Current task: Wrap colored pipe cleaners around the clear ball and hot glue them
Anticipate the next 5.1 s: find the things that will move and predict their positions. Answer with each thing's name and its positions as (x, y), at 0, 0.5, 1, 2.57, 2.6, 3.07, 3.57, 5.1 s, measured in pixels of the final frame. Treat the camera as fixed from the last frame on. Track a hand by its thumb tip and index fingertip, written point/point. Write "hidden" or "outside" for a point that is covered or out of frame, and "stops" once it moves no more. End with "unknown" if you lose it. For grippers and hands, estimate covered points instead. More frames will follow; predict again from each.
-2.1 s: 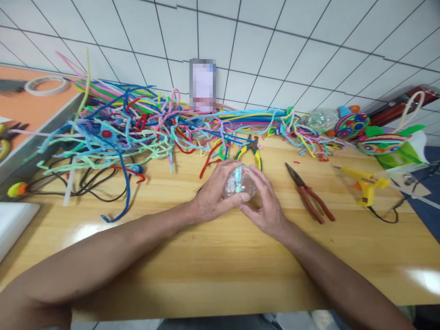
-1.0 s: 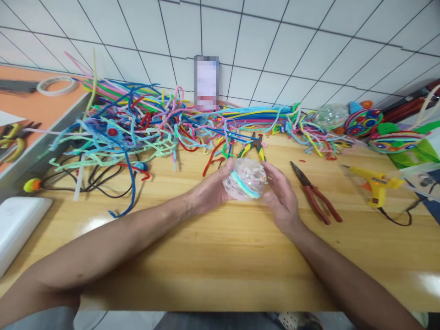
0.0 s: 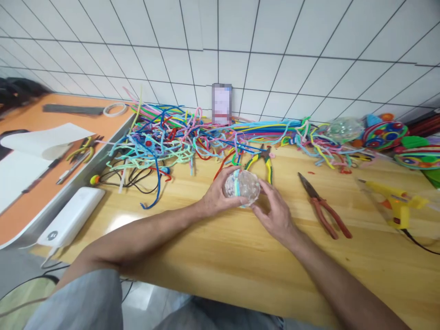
yellow hot glue gun: (397, 199) (397, 199) (397, 199) (397, 199) (397, 199) (397, 199) (397, 199) (396, 180)
left hand: (248, 203)/(240, 168) (250, 210)/(245, 171) (248, 203)/(245, 172) (247, 201)/(245, 171) (247, 201)/(245, 171) (245, 196)/(245, 170) (246, 196)/(246, 171) (250, 206)/(250, 172)
right hand: (251, 203)/(259, 178) (266, 193)/(259, 189) (266, 187)/(268, 191) (384, 130)/(377, 150) (396, 129)/(385, 153) (312, 179)/(315, 182) (305, 188)/(306, 183) (370, 182)/(375, 187)

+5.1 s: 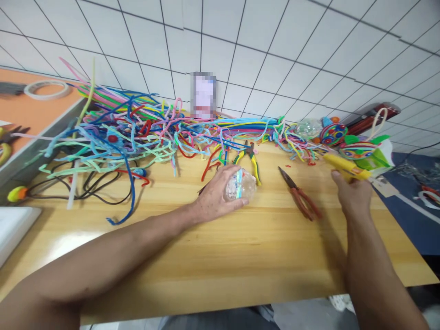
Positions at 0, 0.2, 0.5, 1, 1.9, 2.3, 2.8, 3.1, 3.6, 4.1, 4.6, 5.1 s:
yellow hot glue gun: (349, 168) (324, 168) (286, 196) (281, 208) (281, 204) (282, 206) (281, 207) (282, 205) stops
right hand: (331, 171)/(334, 174) (307, 169)/(311, 163) (285, 192)/(276, 181) (285, 203)/(274, 188) (285, 202)/(275, 186) (286, 205)/(274, 189) (285, 208)/(272, 191) (282, 205)/(274, 187) (284, 206)/(274, 188) (284, 206)/(274, 189) (284, 208)/(274, 189) (284, 201)/(276, 186)

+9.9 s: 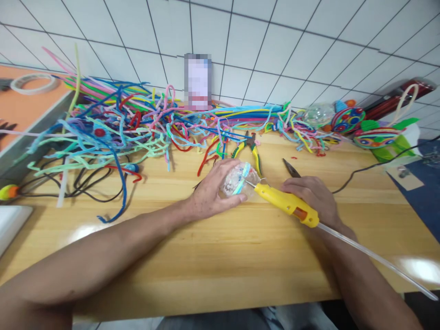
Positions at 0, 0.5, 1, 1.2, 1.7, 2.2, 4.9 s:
yellow hot glue gun: (287, 204) (288, 203) (288, 203) (287, 206) (287, 204) (287, 204) (354, 170)
right hand: (289, 198)/(279, 190) (288, 198)/(277, 189) (288, 198)/(278, 189) (286, 201)/(277, 191) (286, 199)/(277, 191) (286, 198)/(278, 192) (342, 176)/(343, 177)

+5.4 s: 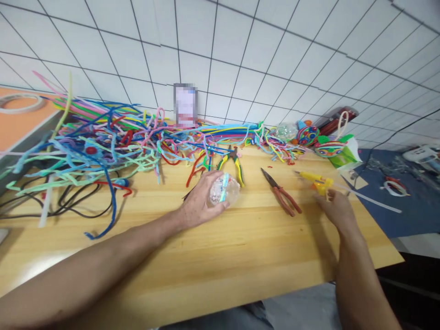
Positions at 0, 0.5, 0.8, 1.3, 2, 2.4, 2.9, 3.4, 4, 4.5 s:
clear plastic ball: (225, 190) (219, 190) (215, 191) (201, 196) (206, 194) (200, 206) stops
light blue pipe cleaner: hidden hidden hidden hidden (178, 147) (179, 135) (185, 150) (209, 147) (200, 156) (192, 150)
light blue pipe cleaner with a hooked end: hidden hidden hidden hidden hidden hidden hidden hidden (165, 174) (181, 184)
left hand: (225, 204)/(224, 174) (229, 207)/(223, 173) (227, 204)/(220, 172) (195, 170)/(210, 170) (203, 170)/(209, 178) (199, 165)/(204, 173) (169, 134)/(175, 146) (140, 128)/(163, 143) (189, 140)/(194, 151) (175, 139)/(180, 139)
right hand: (312, 196)/(320, 199) (271, 192)/(269, 186) (243, 166)/(241, 162) (183, 159)/(180, 156) (180, 153)/(181, 150) (178, 133)/(184, 144) (190, 145)/(201, 160) (226, 146)/(232, 159) (200, 143)/(205, 156) (194, 154)/(204, 166)

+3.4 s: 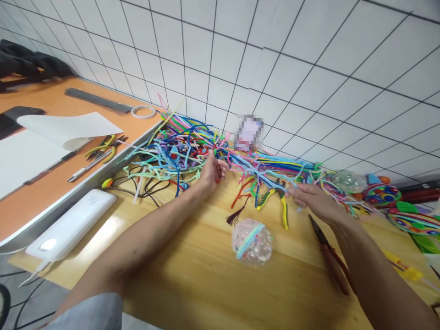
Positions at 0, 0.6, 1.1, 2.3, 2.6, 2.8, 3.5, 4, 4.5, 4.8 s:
light blue pipe cleaner: (265, 180) (256, 186) (249, 178) (280, 186) (279, 183) (281, 185) (288, 189) (291, 191) (297, 197) (297, 197)
light blue pipe cleaner with a hooked end: hidden (228, 198) (240, 212) stops
left hand: (211, 147)/(225, 164) (252, 171)/(251, 179) (236, 163)/(239, 163) (250, 191)/(244, 197) (250, 185)/(240, 195) (250, 182)/(240, 194) (255, 191)/(246, 200) (257, 188)/(246, 198) (260, 199)/(246, 208) (257, 200)/(247, 207)
right hand: (287, 187)/(285, 198) (262, 177)/(258, 186) (256, 186)/(257, 197) (316, 183)/(309, 188) (321, 181)/(315, 185) (320, 181)/(315, 187) (336, 179)/(329, 189) (339, 181)/(331, 192) (341, 183)/(338, 195) (343, 184)/(342, 196)

